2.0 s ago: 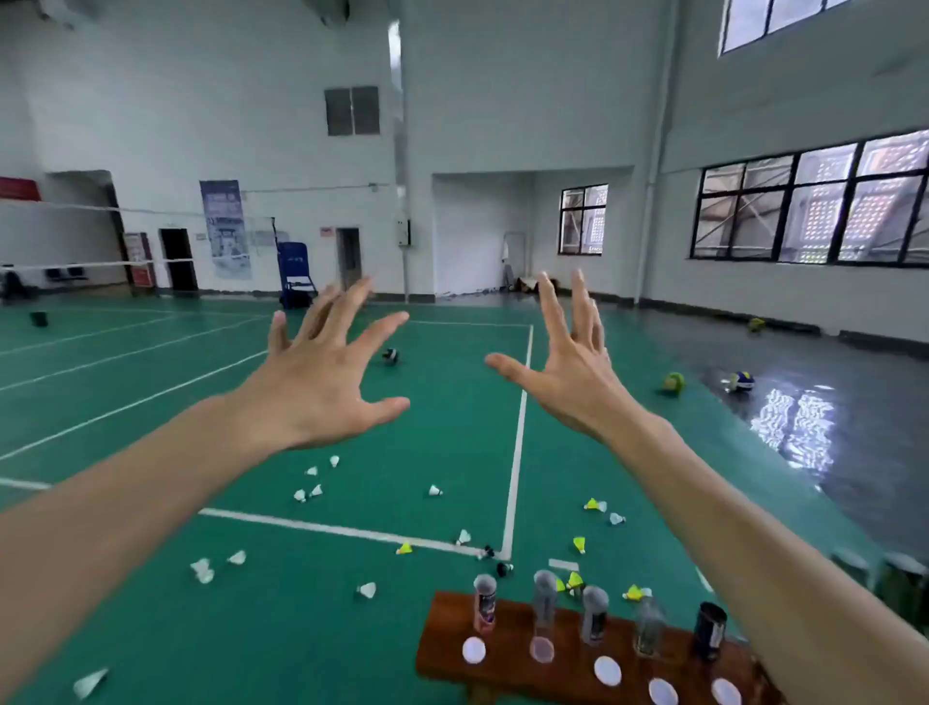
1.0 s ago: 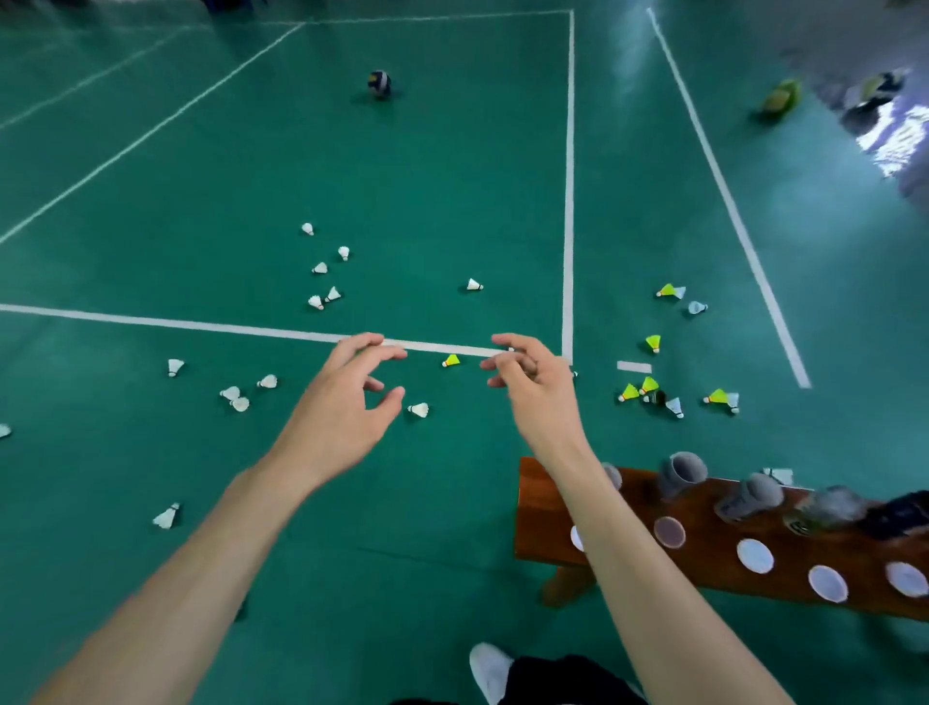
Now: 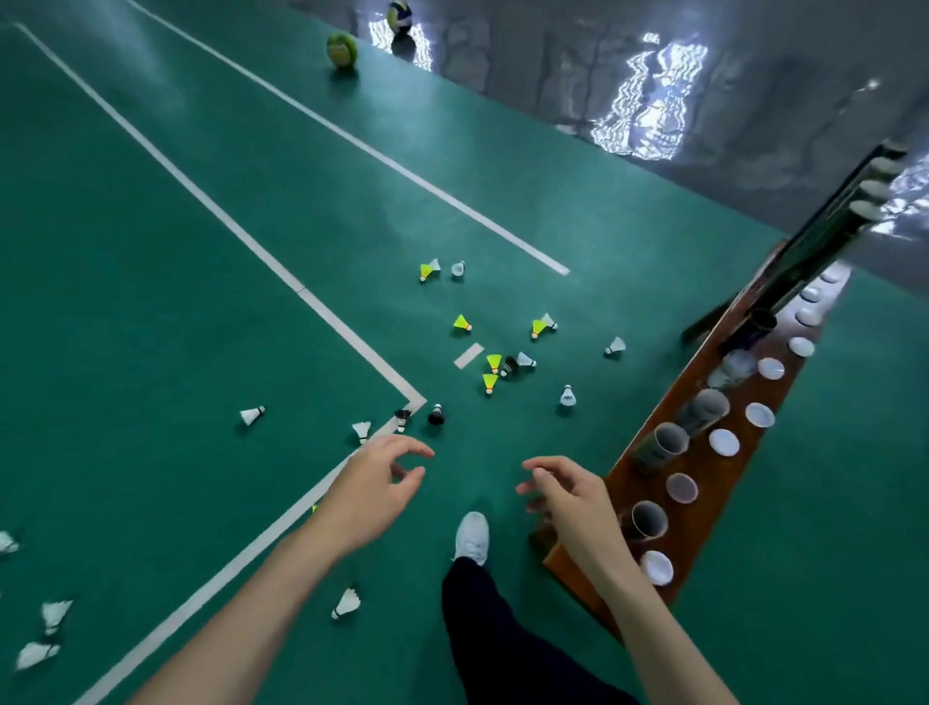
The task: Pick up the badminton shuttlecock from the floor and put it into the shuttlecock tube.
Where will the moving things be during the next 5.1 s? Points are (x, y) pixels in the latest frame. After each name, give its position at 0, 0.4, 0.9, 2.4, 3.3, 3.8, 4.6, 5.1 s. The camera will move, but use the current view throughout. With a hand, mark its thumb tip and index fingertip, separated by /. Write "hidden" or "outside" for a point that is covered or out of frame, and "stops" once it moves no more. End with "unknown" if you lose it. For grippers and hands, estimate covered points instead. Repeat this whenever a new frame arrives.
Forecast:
black shuttlecock: (402, 419) (402, 419) (402, 419) (498, 295) (676, 515) (669, 512) hidden hidden
black shuttlecock: (436, 416) (436, 416) (436, 416) (543, 344) (718, 615) (694, 540) (666, 487) hidden
left hand: (422, 473)/(434, 465) (378, 323)/(384, 314) (387, 361)/(393, 361) (485, 300)/(489, 296) (658, 509)/(659, 523) (614, 465)/(618, 480) (525, 352)/(538, 366) (448, 259)/(462, 268)
right hand: (539, 477)/(522, 474) (461, 307)/(449, 304) (441, 375)/(437, 375) (532, 352)/(533, 353) (696, 632)/(679, 612) (671, 552)/(671, 542) (619, 446)/(611, 440) (535, 303)/(526, 301)

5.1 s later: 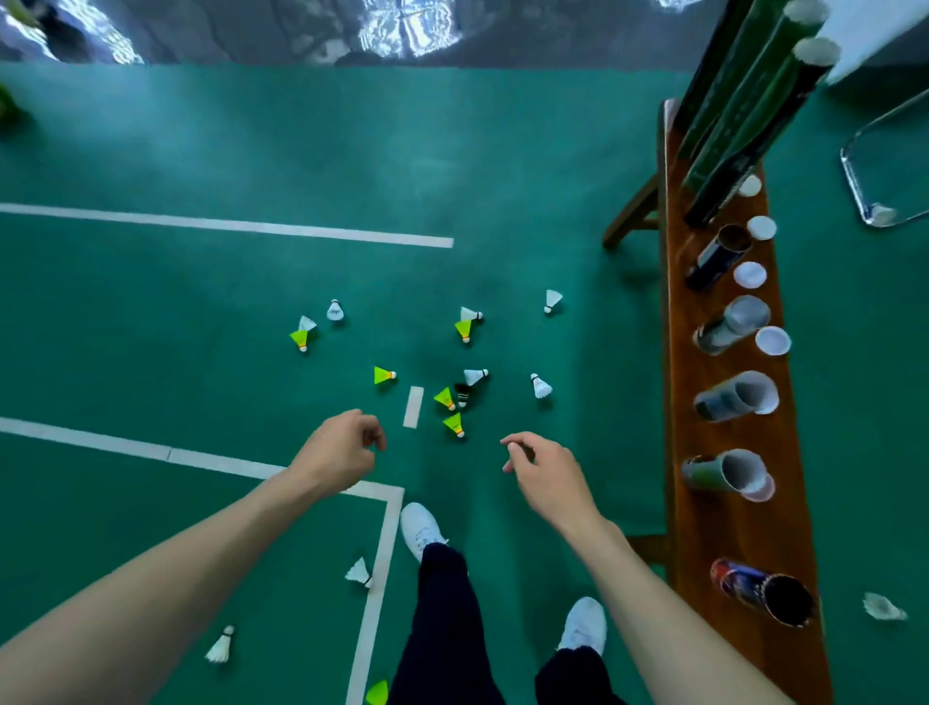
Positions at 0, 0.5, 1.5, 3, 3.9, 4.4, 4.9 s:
black shuttlecock: (462, 394) (462, 394) (465, 392) (869, 649) (805, 601) (795, 599) (816, 602)
yellow shuttlecock: (454, 424) (454, 424) (442, 416) (743, 465) (723, 469) stops
left hand: (350, 456)/(379, 454) (387, 386)/(398, 389) (439, 421)/(437, 425) (749, 478)/(762, 477) (720, 508)/(722, 515) (753, 533)/(753, 540) (768, 575)/(776, 586)
right hand: (513, 446)/(498, 446) (460, 379)/(456, 375) (462, 398)/(466, 401) (837, 670)/(853, 659) (776, 626)/(789, 601) (758, 612)/(764, 594) (773, 603)/(814, 591)

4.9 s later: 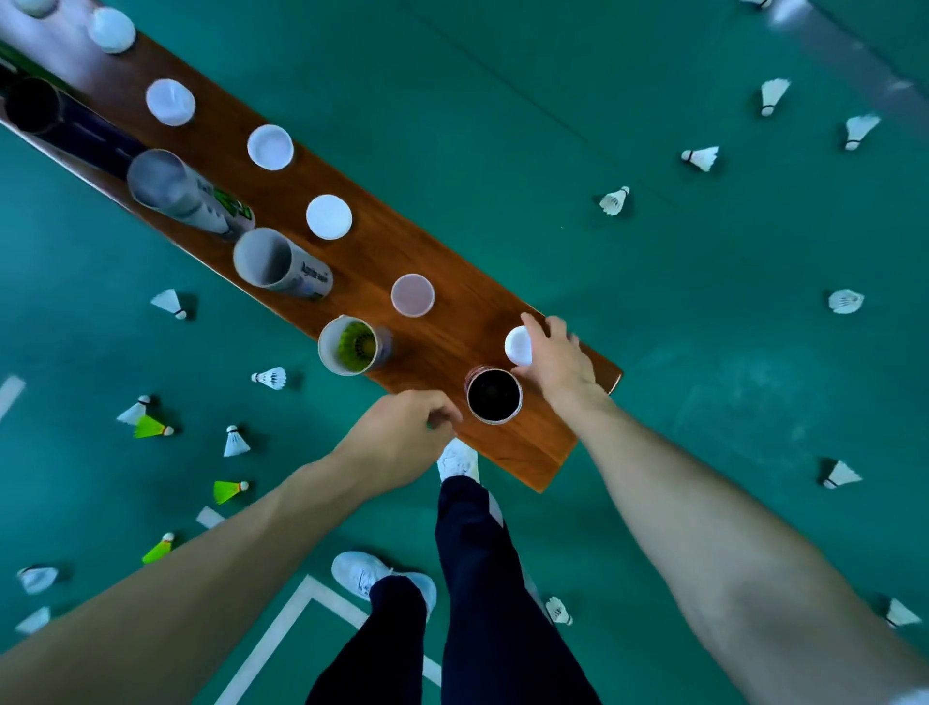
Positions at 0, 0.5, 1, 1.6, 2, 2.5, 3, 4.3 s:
yellow shuttlecock: (228, 490) (228, 490) (228, 490) (228, 490) (228, 490) (228, 490) (228, 490) (219, 517)
white tube lid: (520, 346) (580, 348) (488, 398) (491, 398) (493, 397) (483, 403) stops
left hand: (449, 420)/(460, 424) (439, 409)/(459, 418) (470, 416)/(464, 401) (482, 391)/(484, 392) (478, 390)/(474, 397) (328, 463)/(328, 453) (32, 692)/(43, 702) (161, 553)/(162, 555)
right hand: (518, 370)/(530, 318) (591, 337)/(576, 333) (507, 379)/(493, 356) (511, 378)/(500, 355) (508, 378)/(501, 355) (468, 421)/(486, 385) outside (213, 513)/(208, 513)

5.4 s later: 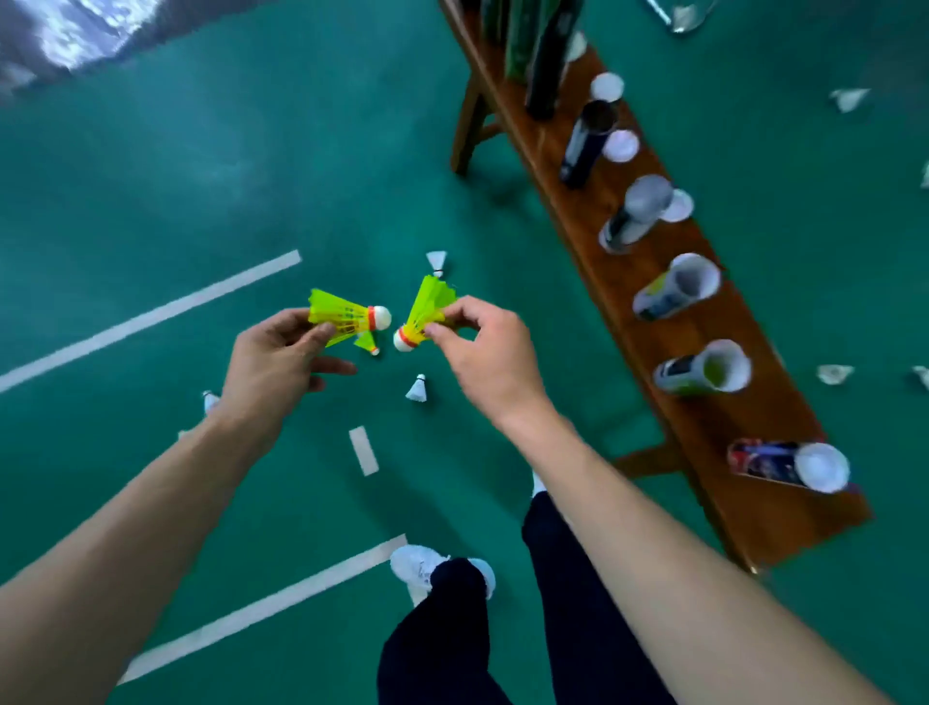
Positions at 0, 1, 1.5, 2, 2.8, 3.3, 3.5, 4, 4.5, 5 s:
yellow shuttlecock: (424, 313) (713, 360) hidden hidden hidden hidden hidden hidden hidden hidden
yellow shuttlecock: (345, 315) (685, 344) (727, 358) (720, 359) (720, 359) (720, 359) hidden hidden hidden hidden
translucent tube lid: (714, 354) (714, 354) (714, 354) (709, 351) (791, 334) (708, 375) (706, 361) stops
left hand: (331, 327)/(338, 320) (677, 355)/(691, 354) (709, 374)/(734, 361) (643, 367)/(660, 355) (695, 322)/(703, 325) (698, 347)/(693, 361) (705, 348)/(699, 357) (702, 353)/(697, 350) (700, 364)/(691, 343) (656, 353)/(627, 354)
right hand: (429, 328)/(430, 330) (729, 382)/(724, 362) (825, 372)/(803, 351) (720, 363)/(736, 327) (816, 320)/(814, 319) (735, 369)/(742, 355) (728, 358)/(737, 347) (735, 357)/(726, 340) (729, 359)/(723, 330) (736, 342)/(755, 308)

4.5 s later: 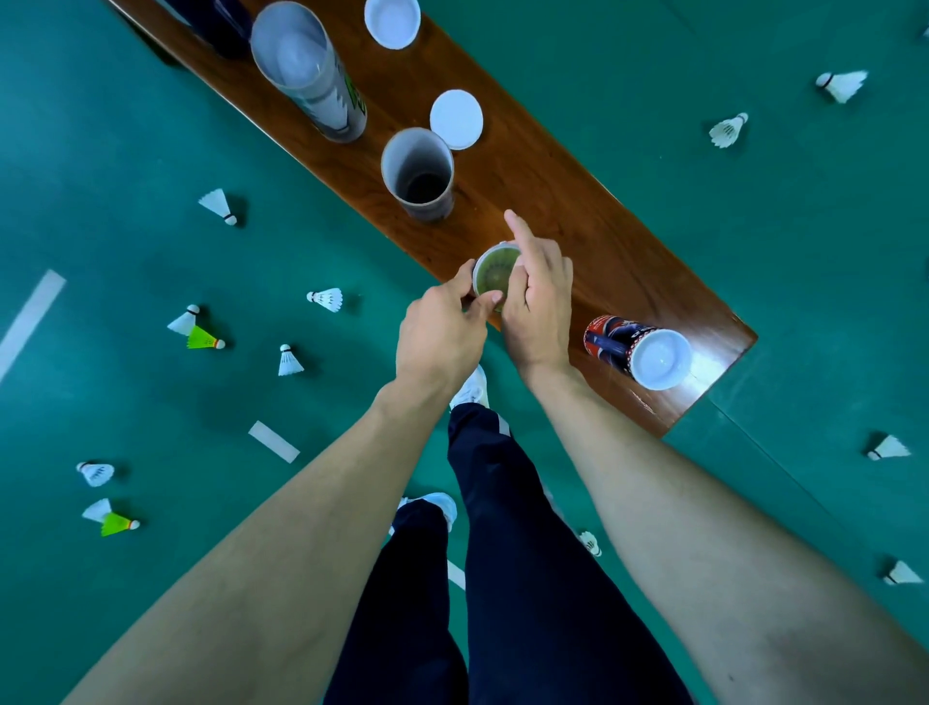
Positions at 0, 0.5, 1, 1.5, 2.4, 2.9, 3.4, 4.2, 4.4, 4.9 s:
yellow shuttlecock: (118, 523) (118, 523) (118, 523) (118, 523) (154, 518) (185, 509) (179, 471) outside outside outside
yellow shuttlecock: (203, 339) (203, 339) (203, 339) (203, 339) (203, 339) (203, 339) (221, 364) outside outside (255, 331)
left hand: (491, 289)/(479, 254) (414, 313)/(401, 309) outside/(1, 564) outside (134, 523)/(137, 522) (165, 510)/(166, 509) (171, 489)/(172, 472) outside outside outside
right hand: (527, 264)/(513, 217) (513, 252)/(521, 187) outside outside (151, 397)/(158, 390) (188, 347)/(183, 345) (208, 370)/(209, 366) outside outside (218, 368)/(196, 379)

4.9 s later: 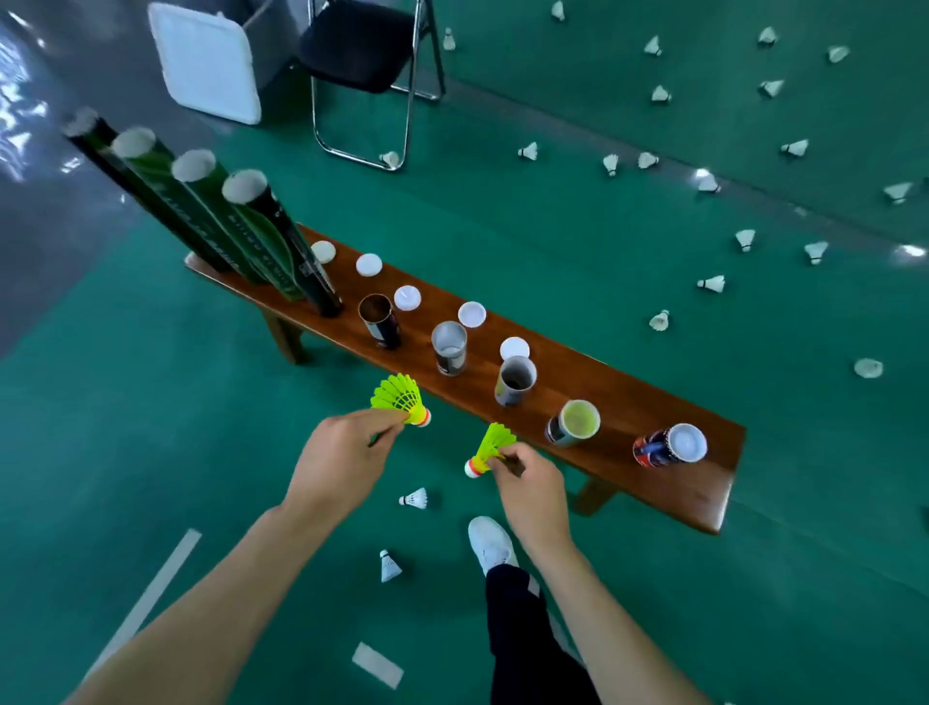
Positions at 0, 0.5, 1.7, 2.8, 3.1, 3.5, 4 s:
yellow shuttlecock: (401, 398) (516, 354) hidden hidden hidden hidden hidden
yellow shuttlecock: (491, 449) (578, 409) (520, 355) hidden hidden hidden hidden
left hand: (392, 431)/(405, 427) (516, 371)/(521, 372) (407, 456)/(407, 438) outside outside outside outside
right hand: (489, 462)/(487, 464) (564, 433)/(572, 426) (514, 381)/(508, 374) outside outside outside outside

